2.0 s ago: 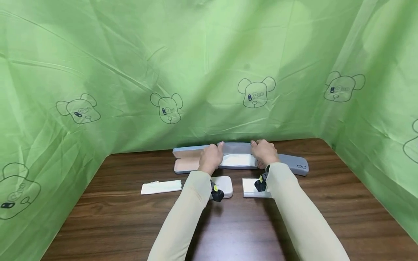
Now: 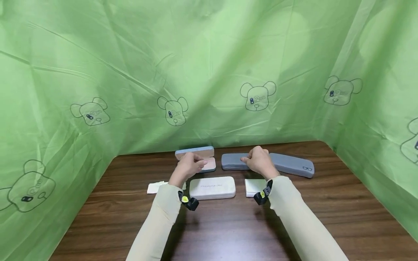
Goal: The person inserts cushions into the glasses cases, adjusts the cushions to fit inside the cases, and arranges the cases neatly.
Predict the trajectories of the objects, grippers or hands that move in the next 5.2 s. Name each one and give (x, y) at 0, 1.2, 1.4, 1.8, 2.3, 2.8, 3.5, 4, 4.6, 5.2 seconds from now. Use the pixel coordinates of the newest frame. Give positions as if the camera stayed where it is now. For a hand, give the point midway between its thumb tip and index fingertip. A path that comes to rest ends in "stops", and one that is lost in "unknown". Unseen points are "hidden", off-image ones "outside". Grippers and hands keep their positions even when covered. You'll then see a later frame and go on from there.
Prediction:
white folded cushion: (157, 187) (157, 187) (157, 187) (165, 185) (164, 185) (164, 184) (174, 169) (191, 163) (193, 164) (194, 166)
left hand: (205, 162) (155, 180) (149, 183) (145, 187) (148, 189) (147, 188) (157, 173) (173, 165) (177, 167) (179, 168)
right hand: (246, 163) (197, 173) (190, 176) (184, 181) (181, 186) (181, 185) (190, 169) (206, 163) stops

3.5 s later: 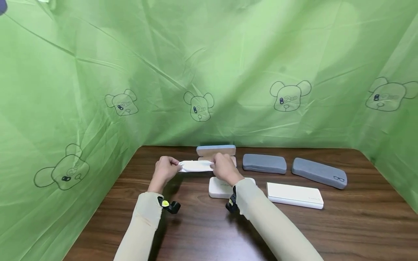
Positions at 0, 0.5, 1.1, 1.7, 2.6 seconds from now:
white folded cushion: (196, 166) (212, 161) (214, 162) stops
left hand: (178, 167) (195, 161) (198, 163) (200, 165) (198, 152)
right hand: (212, 167) (228, 162) (231, 163) (230, 163) (230, 150)

